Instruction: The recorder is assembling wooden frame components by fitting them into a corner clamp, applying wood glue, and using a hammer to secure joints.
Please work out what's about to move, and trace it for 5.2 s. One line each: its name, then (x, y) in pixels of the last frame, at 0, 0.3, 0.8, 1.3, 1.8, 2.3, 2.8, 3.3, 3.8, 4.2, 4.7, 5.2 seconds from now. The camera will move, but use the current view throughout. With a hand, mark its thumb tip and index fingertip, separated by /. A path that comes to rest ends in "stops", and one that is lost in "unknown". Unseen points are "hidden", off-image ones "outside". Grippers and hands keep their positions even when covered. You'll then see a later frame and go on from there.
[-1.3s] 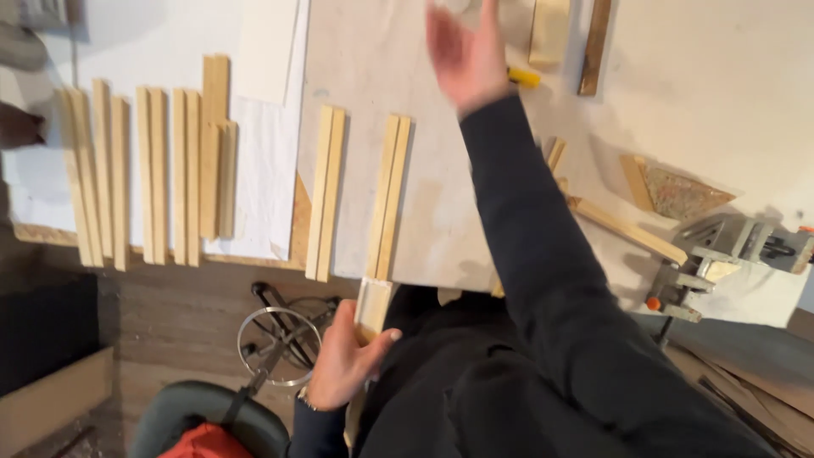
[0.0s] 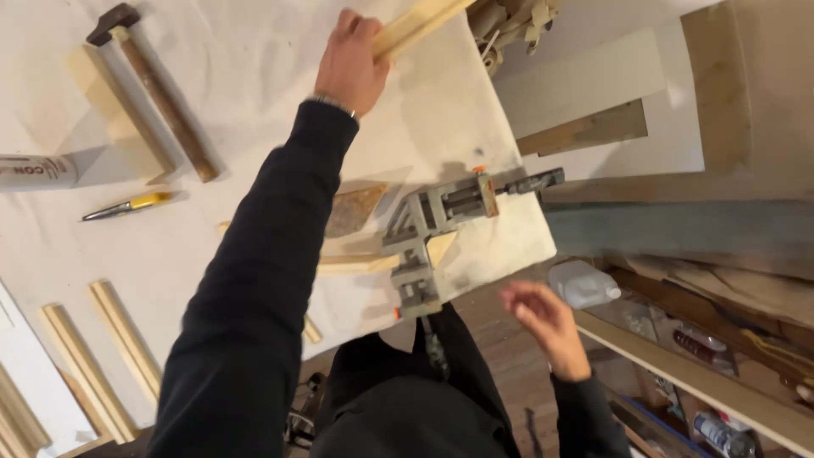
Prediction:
long pine strip with glued mitred end: (388, 42) (382, 26) (390, 29) (454, 245) (375, 347) (301, 382) (247, 377) (245, 376) (242, 376) (241, 378) (243, 380) (248, 385)
left hand: (387, 63)/(380, 34) (402, 27)/(389, 13) (407, 32)/(402, 32) (436, 252)/(438, 241) (360, 347)/(365, 333) (326, 376)/(311, 352) (311, 362)/(297, 338) (307, 361)/(294, 335) (303, 361)/(290, 333) (301, 363)/(287, 335) (300, 362)/(286, 337) (303, 364)/(289, 342)
right hand: (516, 310)/(511, 289) (519, 351)/(514, 331) (504, 350)/(498, 332) (468, 291)/(478, 255) (387, 333)/(385, 310) (344, 370)/(345, 334) (389, 389)/(393, 367) (371, 402)/(375, 380) (370, 392)/(369, 370) (365, 379)/(365, 357) (363, 388)/(353, 370) (362, 404)/(366, 375)

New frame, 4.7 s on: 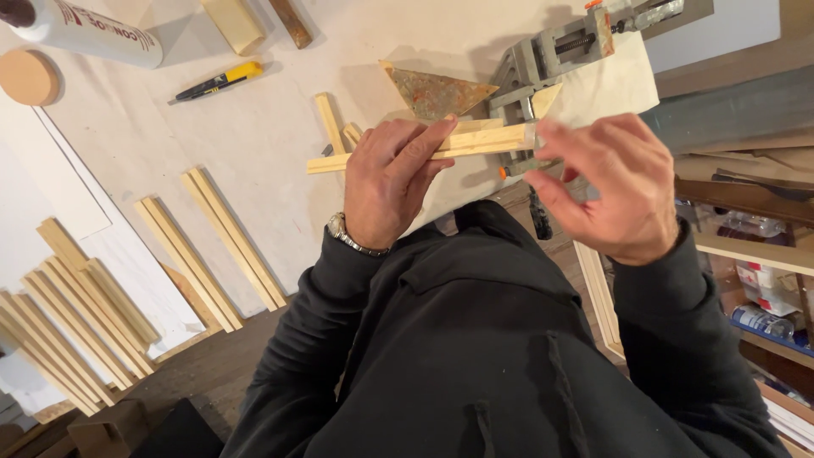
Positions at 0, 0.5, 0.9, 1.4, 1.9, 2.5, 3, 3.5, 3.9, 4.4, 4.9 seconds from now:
long pine strip with glued mitred end: (425, 149) (431, 152) (441, 156) (438, 147) (446, 86) (545, 13) (529, 28) (542, 21) stops
short mitred pine strip: (466, 126) (466, 126) (466, 126) (466, 126) (466, 126) (466, 126) (466, 126) (477, 104) (498, 115) (548, 105) (527, 111)
left hand: (453, 162)/(452, 116) (458, 162)/(457, 120) (467, 172)/(466, 128) (458, 158)/(455, 117) (467, 91)/(481, 63) (540, 14)/(549, 14) (522, 21)/(534, 17) (437, 122)/(440, 106) (447, 135)/(461, 114) (519, 131)/(529, 103) (369, 156)/(369, 136)
right hand: (533, 170)/(545, 124) (532, 187)/(575, 110) (524, 214)/(559, 110) (518, 204)/(541, 139) (576, 194)/(568, 214) (629, 193)/(614, 223) (621, 172)/(616, 188) (632, 167)/(618, 208) (589, 166)/(578, 191) (577, 178)/(573, 204) (554, 182)/(544, 211)

